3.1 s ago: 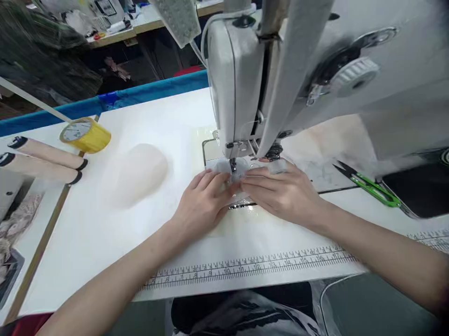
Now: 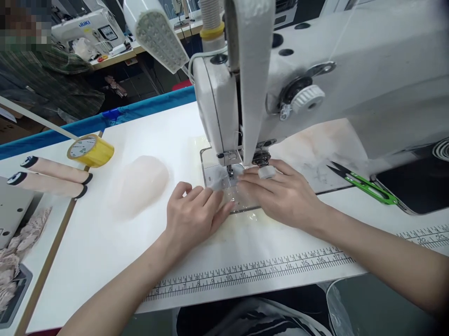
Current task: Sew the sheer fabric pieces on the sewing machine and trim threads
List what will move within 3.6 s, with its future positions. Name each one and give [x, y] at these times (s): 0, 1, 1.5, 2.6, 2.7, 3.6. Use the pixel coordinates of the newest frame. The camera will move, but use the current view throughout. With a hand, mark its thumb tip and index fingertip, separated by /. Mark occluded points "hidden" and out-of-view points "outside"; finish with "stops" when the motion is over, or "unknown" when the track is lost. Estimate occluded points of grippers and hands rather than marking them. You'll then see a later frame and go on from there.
left hand: [226, 197]/[223, 193] [238, 203]/[237, 183] [238, 201]/[236, 180] [230, 200]/[236, 188] [229, 201]/[235, 190] [225, 201]/[236, 191]
right hand: [255, 183]/[239, 186] [243, 187]/[240, 175] [243, 187]/[239, 174] [247, 203]/[242, 206] [246, 203]/[242, 207] [247, 197]/[238, 198]

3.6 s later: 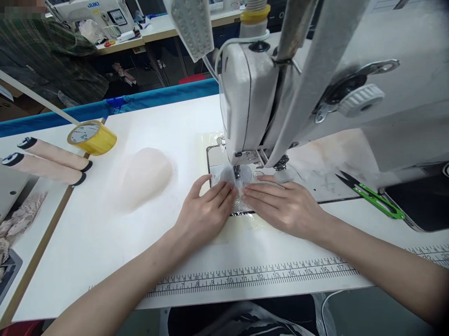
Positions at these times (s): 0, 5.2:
left hand: [231, 201]/[242, 192] [228, 210]/[234, 197]

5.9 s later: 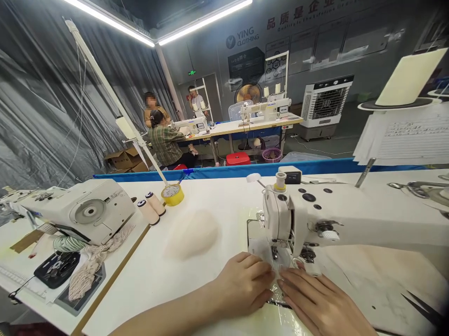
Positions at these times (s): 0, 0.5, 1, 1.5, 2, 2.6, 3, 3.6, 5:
small sheer fabric piece: [272, 259] [275, 262] [275, 260] [274, 265] [273, 262] [272, 258] [273, 259] [273, 259] [270, 285]
left hand: [273, 293]/[275, 278] [272, 290]/[280, 274] [270, 287]/[280, 278] [268, 293]/[280, 280] [268, 292]/[277, 277] [273, 289]/[276, 261] [273, 286]/[272, 258] [266, 271]/[264, 251] [260, 277]/[269, 278]
right hand: [299, 290]/[279, 286] [305, 287]/[278, 281] [302, 283]/[278, 268] [300, 286]/[283, 282] [302, 286]/[282, 279] [304, 281]/[279, 266] [300, 278]/[279, 263] [305, 271]/[295, 271] [280, 294]/[280, 281]

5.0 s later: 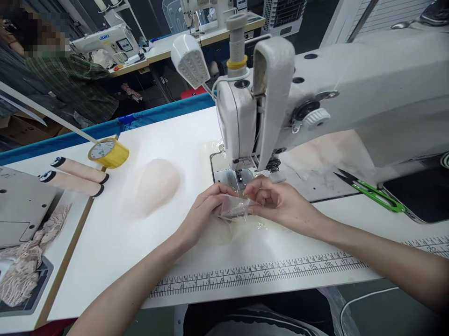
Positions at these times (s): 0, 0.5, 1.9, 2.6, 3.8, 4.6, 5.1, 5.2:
small sheer fabric piece: [236, 205] [236, 211] [235, 211] [234, 213] [234, 216] [235, 217] [239, 228] [239, 230]
left hand: [226, 202]/[235, 199] [237, 206]/[241, 203] [236, 203]/[239, 204] [238, 205]/[239, 206] [237, 206]/[240, 209] [243, 207]/[240, 210] [244, 213]/[250, 206] [244, 215]/[252, 208]
right hand: [245, 209]/[245, 198] [251, 205]/[246, 202] [255, 204]/[248, 208] [253, 205]/[248, 204] [254, 209]/[247, 208] [255, 210]/[249, 211] [264, 223]/[248, 227] [264, 228]/[250, 236]

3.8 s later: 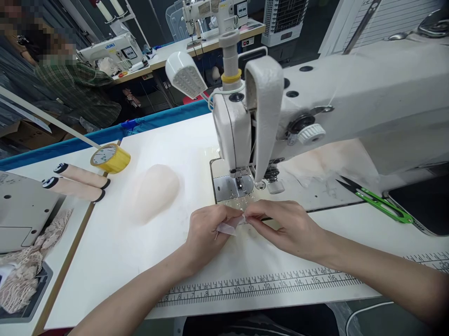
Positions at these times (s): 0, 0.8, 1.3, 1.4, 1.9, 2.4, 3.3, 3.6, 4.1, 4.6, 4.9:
small sheer fabric piece: [232, 225] [234, 227] [237, 238] [237, 240] [244, 247] [238, 197] [238, 193] stops
left hand: [236, 215]/[239, 219] [242, 217]/[239, 220] [243, 223]/[248, 216] [242, 224]/[251, 218] [257, 246]/[251, 254] [239, 217]/[243, 204] [249, 219]/[243, 198] stops
right hand: [253, 218]/[246, 217] [254, 219]/[248, 221] [263, 234]/[246, 238] [263, 238]/[248, 247] [263, 238]/[262, 249] [249, 197]/[249, 202] [253, 199]/[246, 190] stops

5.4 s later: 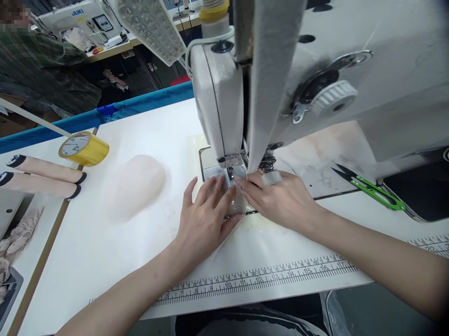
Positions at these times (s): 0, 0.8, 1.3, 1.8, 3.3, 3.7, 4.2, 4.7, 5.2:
left hand: [239, 211]/[236, 186] [212, 217]/[224, 223] [231, 200]/[235, 188] [232, 198]/[222, 208] [229, 200]/[237, 184] [235, 213]/[239, 194] [234, 209]/[236, 190] [233, 206]/[237, 186] [233, 204]/[235, 182]
right hand: [248, 186]/[240, 180] [250, 193]/[243, 197] [251, 186]/[243, 188] [246, 188]/[239, 190] [254, 183]/[241, 188] [243, 197]/[239, 193] [243, 196]/[237, 189] [243, 191]/[237, 186] [242, 190]/[238, 182]

